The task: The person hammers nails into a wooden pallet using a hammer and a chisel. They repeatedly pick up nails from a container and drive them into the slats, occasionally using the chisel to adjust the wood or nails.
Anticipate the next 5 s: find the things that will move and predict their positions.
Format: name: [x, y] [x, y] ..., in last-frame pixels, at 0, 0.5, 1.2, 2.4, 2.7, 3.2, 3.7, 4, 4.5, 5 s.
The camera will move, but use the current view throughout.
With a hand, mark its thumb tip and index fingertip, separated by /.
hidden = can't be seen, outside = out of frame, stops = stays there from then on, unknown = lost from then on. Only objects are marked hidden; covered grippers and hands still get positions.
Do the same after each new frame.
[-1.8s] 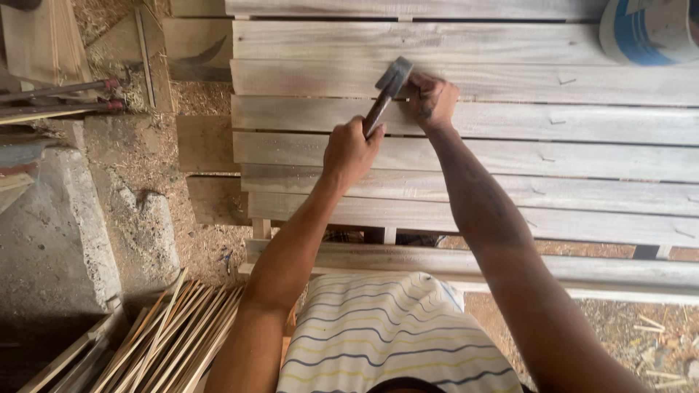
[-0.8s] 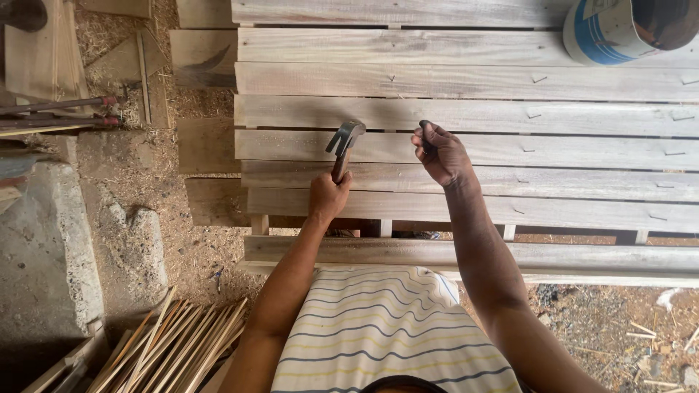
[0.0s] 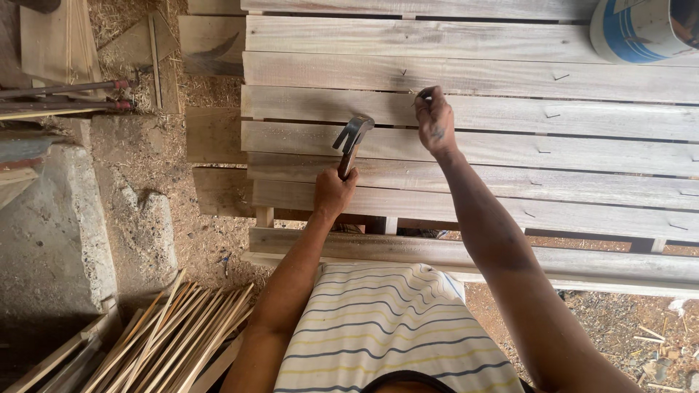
claw hammer: [352, 143] [374, 126] [375, 126] [369, 157] [384, 159] [359, 149] [327, 136] stops
blue and white nail container: [647, 27] [647, 27] [647, 27] [647, 27] [647, 27] [647, 27] outside outside [530, 5] [530, 5]
small metal nail: [416, 95] [404, 106] [403, 102] [396, 101] stops
left hand: [358, 167]/[350, 181] [378, 158]/[369, 173] [377, 155]/[366, 161] [370, 187]/[362, 198] [377, 184]/[370, 190] [361, 175]/[351, 182] [337, 151]/[326, 168] [338, 155]/[329, 171] [335, 152]/[326, 165] [335, 154]/[327, 163]
right hand: [418, 93]/[415, 96] [405, 102]/[403, 95] [413, 101]/[412, 93] [399, 136]/[398, 134] [398, 139]/[395, 131] [409, 129]/[400, 116] outside outside [477, 5]/[477, 15] [478, 3]/[474, 11]

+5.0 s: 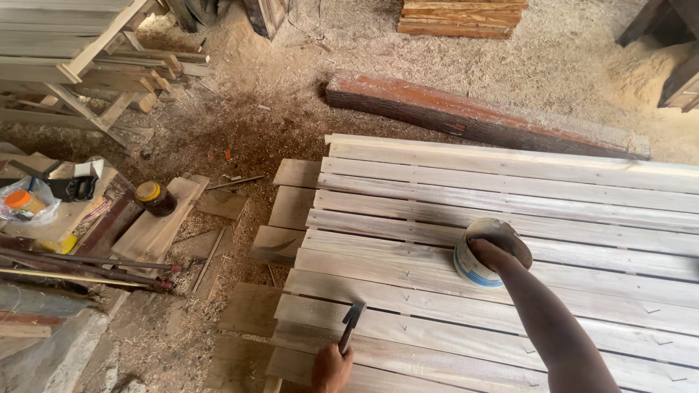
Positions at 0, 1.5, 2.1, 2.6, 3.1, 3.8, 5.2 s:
claw hammer: [351, 324] [351, 323] [353, 323] [386, 357] [379, 390] outside [392, 381]
left hand: [357, 341]/[347, 351] [355, 342]/[346, 353] [362, 343]/[355, 356] [395, 387]/[390, 384] outside outside outside
right hand: [460, 250]/[459, 254] [465, 240]/[460, 238] [488, 252]/[479, 270] [403, 350]/[400, 390] outside outside [411, 369]/[416, 362]

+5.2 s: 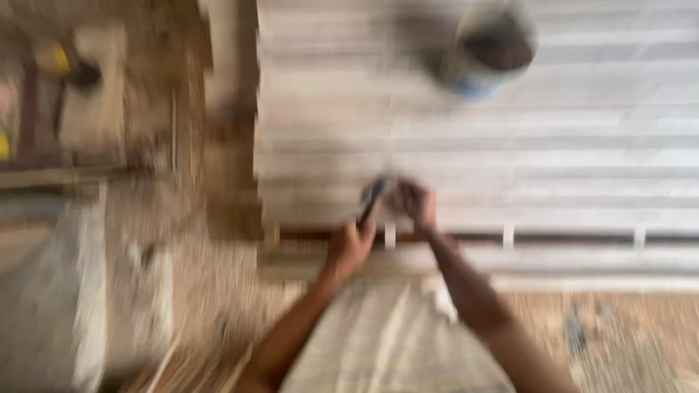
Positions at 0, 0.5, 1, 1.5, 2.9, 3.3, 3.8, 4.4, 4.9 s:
claw hammer: [372, 200] [374, 197] [358, 198] [362, 216] [344, 233] [283, 227] [248, 194] [217, 143] [235, 113]
small metal nail: hidden hidden hidden hidden hidden hidden [278, 224] [271, 99] [274, 108]
left hand: [374, 219]/[362, 227] [378, 225]/[374, 223] [372, 229]/[365, 233] [371, 244]/[359, 250] [345, 262]/[337, 261] [286, 257]/[287, 253] [266, 217]/[267, 226] [230, 165]/[239, 182] [241, 137]/[244, 151]
right hand: [390, 186]/[393, 180] [385, 204]/[363, 223] [372, 234]/[369, 231] [395, 208]/[393, 204] [371, 225]/[357, 246] [303, 231]/[296, 254] [281, 225]/[283, 228] [271, 98]/[269, 97] [274, 106]/[269, 103]

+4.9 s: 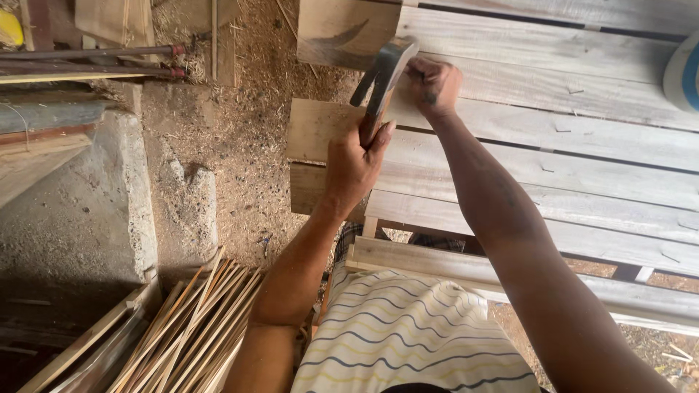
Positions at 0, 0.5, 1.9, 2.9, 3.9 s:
claw hammer: [381, 87] [381, 85] [356, 140] [377, 161] [405, 174]
left hand: [388, 129]/[379, 141] [384, 116]/[371, 135] [365, 169]/[358, 188] [391, 185]/[374, 200] [433, 181]/[413, 180]
right hand: [408, 63]/[404, 57] [402, 63]/[404, 62] [398, 97]/[394, 94] [496, 66]/[517, 63] outside

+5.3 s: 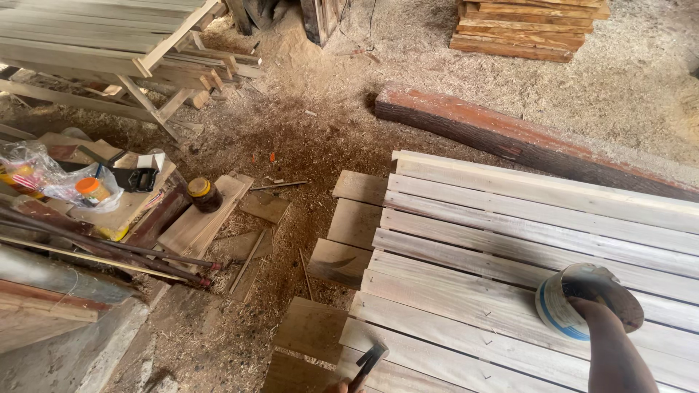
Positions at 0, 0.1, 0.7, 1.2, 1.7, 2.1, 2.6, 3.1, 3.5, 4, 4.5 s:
claw hammer: [368, 365] [368, 366] [366, 366] [340, 391] [301, 390] [323, 370] [345, 354] [322, 382] outside outside outside
small metal nail: hidden hidden hidden hidden [392, 343] [365, 343] stops
left hand: [381, 386]/[368, 386] [381, 385]/[367, 384] [376, 384]/[364, 382] outside outside outside [344, 382]/outside outside outside outside outside
right hand: [605, 288]/[584, 280] [600, 283]/[581, 277] [598, 269]/[595, 268] [463, 334]/[456, 337] [390, 336]/[388, 340] [366, 343]/[365, 339] [366, 343]/[364, 343] [361, 370]/[351, 384] outside outside outside

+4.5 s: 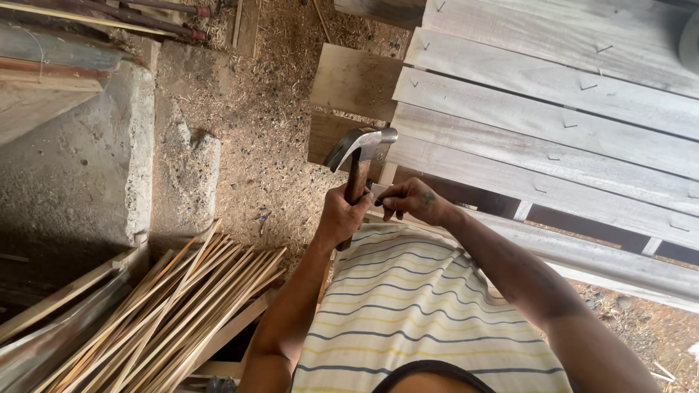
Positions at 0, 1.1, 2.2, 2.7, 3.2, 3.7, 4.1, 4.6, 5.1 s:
claw hammer: [358, 162] [362, 145] [390, 133] [341, 158] [361, 160] [389, 167] [380, 166] [396, 174] [508, 215]
left hand: [371, 195]/[370, 200] [374, 180]/[369, 188] [388, 160]/[374, 169] [350, 183]/[344, 194] [367, 188]/[361, 194] [381, 191]/[374, 192] [374, 189]/[365, 190] [390, 200]/[371, 199] [486, 236]/[469, 226]
right hand: [385, 202]/[379, 205] [411, 115]/[410, 115] [415, 120]/[412, 116] [444, 133]/[438, 131] [411, 136]/[408, 132] [400, 148]/[402, 144] [402, 146]/[403, 140] [482, 196]/[488, 189] [569, 296]/[577, 293]

